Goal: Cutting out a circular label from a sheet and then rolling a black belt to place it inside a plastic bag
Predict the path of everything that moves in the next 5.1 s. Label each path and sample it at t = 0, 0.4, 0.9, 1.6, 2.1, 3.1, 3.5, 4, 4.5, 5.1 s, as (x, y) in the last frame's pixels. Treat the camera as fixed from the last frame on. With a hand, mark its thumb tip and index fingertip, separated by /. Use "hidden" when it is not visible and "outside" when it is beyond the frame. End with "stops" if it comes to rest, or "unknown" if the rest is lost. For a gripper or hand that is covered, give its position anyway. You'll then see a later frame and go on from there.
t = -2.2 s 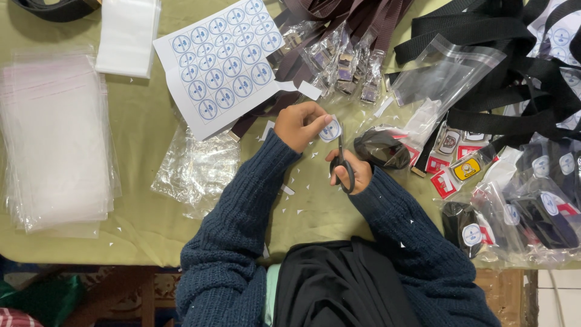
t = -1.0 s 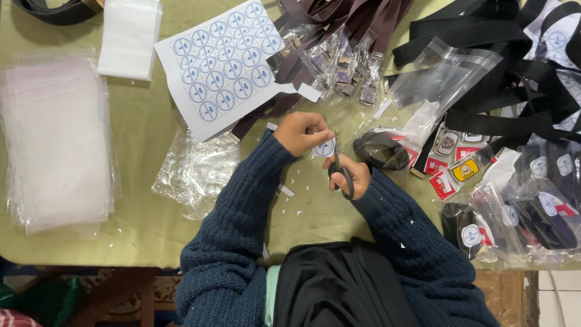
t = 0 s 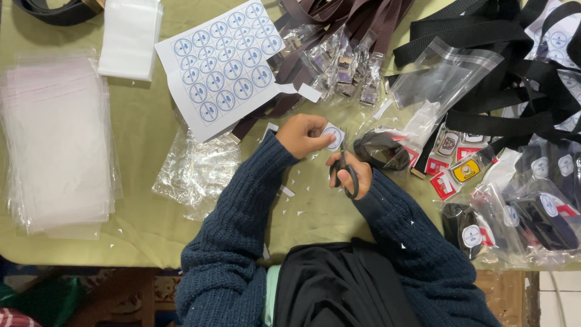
round white label with blue logo: (332, 137) (332, 137) (332, 137) (332, 133) (330, 129) stops
left hand: (331, 137)/(320, 141) (330, 137)/(320, 139) (331, 136)/(320, 141) (331, 136)/(322, 134) (328, 129)/(321, 129) (323, 121)/(322, 122) (334, 136)/(330, 121) (330, 132)/(327, 124) (335, 135)/(329, 128) (334, 136)/(328, 130)

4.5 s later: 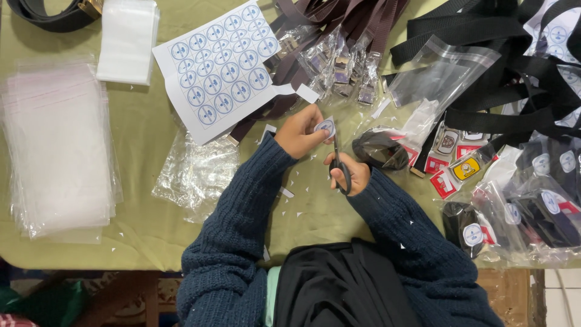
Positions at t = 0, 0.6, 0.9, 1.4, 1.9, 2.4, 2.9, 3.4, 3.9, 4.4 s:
round white label with blue logo: (324, 128) (325, 130) (321, 130) (327, 129) (331, 136) (331, 136) (331, 139) (330, 137) (326, 133) (324, 131)

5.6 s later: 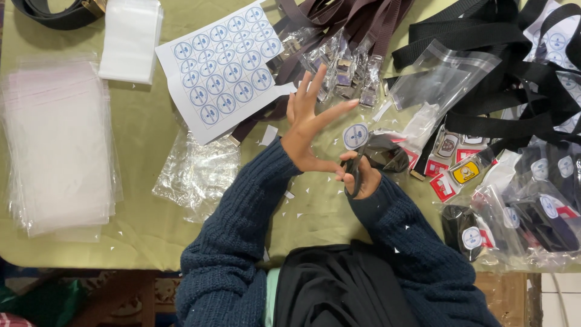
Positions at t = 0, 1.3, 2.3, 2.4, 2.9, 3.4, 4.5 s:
round white label with blue logo: (356, 136) (345, 135) (344, 137) (344, 138) (342, 138) (342, 137) (343, 132)
left hand: (353, 180)/(355, 101) (350, 153)/(358, 125) (350, 158)/(359, 128) (350, 158)/(358, 128) (349, 157)/(357, 129) (350, 155)/(356, 129) (347, 149)/(355, 123)

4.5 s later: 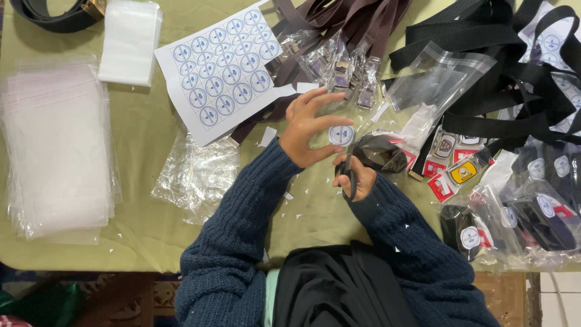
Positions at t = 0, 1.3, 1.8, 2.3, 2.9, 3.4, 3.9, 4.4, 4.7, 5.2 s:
black-handled scissors: (350, 167) (349, 167) (348, 166) (324, 170) (309, 164) stops
round white label with blue logo: (341, 134) (341, 133) (340, 129) (336, 122) (342, 136) (492, 125) (450, 112) (420, 112) (362, 136) (411, 123)
clear plastic bag with rolled black belt: (415, 114) (415, 114) (415, 114) (415, 114) (415, 114) (415, 114) (397, 127) (390, 100) (371, 112) (347, 97)
left hand: (346, 150)/(353, 125) (341, 147)/(346, 117) (343, 145)/(346, 114) (341, 135)/(344, 106) (343, 145)/(351, 118) (341, 146)/(347, 130) (346, 172)/(343, 118) (326, 109)/(324, 103) (305, 99)/(331, 100) (284, 115)/(307, 89)
right hand: (340, 176)/(334, 162) (342, 174)/(335, 160) (338, 171)/(335, 159) (320, 179)/(328, 172) (341, 167)/(348, 148) (417, 143)/(480, 131) (389, 144)/(447, 124) (377, 150)/(418, 123) (359, 163)/(368, 147) (405, 147)/(410, 132)

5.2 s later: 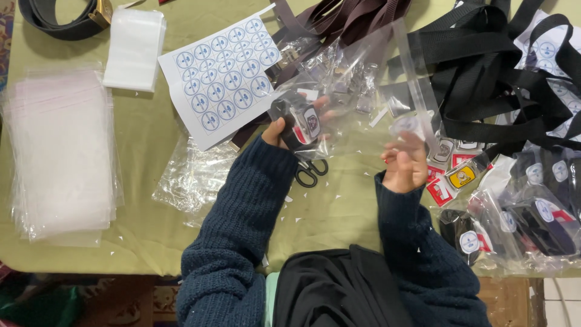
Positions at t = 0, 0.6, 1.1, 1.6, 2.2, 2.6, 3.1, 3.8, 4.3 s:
round white label with blue logo: (409, 126) (456, 117) (420, 127) (387, 137) (364, 157) (358, 149) (353, 167) (345, 133) (347, 133)
clear plastic bag with rolled black belt: (345, 100) (370, 132) (370, 135) (363, 148) (363, 157) (361, 158) (358, 156) (344, 153) (345, 154)
left hand: (283, 119)/(306, 93) (301, 120)/(317, 104) (292, 108)/(317, 102) (307, 131)/(328, 106) (314, 127)/(332, 113) (315, 129)/(337, 114) (319, 137)/(331, 113) (335, 141)/(331, 112) (332, 142)/(331, 114)
right hand: (403, 150)/(408, 136) (456, 160)/(458, 131) (445, 153)/(426, 143) (403, 166)/(399, 145) (394, 176)/(376, 165) (381, 196)/(364, 161) (376, 187)/(358, 174) (343, 192)/(340, 147) (349, 186)/(353, 140)

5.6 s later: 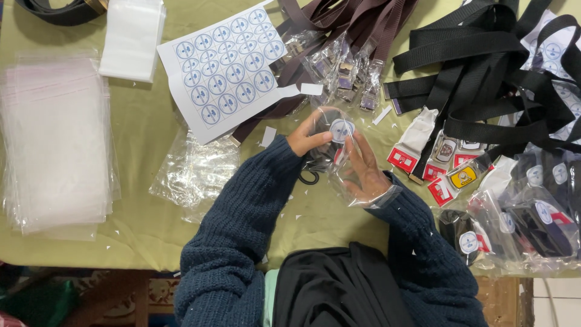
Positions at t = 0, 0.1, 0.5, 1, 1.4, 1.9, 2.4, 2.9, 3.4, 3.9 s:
round white label with blue logo: (341, 130) (341, 131) (339, 129) (341, 132) (310, 104) (310, 104) (323, 120) (356, 145) (343, 157) (344, 153)
clear plastic bag with rolled black belt: (346, 153) (346, 154) (348, 153) (346, 154) (347, 137) (369, 99) (387, 101) (415, 108) (374, 119) (365, 112)
left hand: (331, 137)/(338, 109) (334, 140)/(338, 110) (332, 134)/(338, 109) (338, 144)/(344, 111) (306, 110)/(323, 99) (307, 109)/(320, 88) (323, 119)/(337, 93) (322, 124)/(337, 94) (333, 127)/(331, 126) (323, 119)/(306, 96)
right hand: (343, 182)/(345, 140) (341, 184)/(343, 142) (351, 183)/(350, 139) (345, 172)/(346, 142) (392, 162)/(373, 166) (359, 168)/(361, 153) (387, 157)/(387, 144) (420, 143)/(415, 140) (400, 140)/(396, 139) (397, 139)/(417, 135)

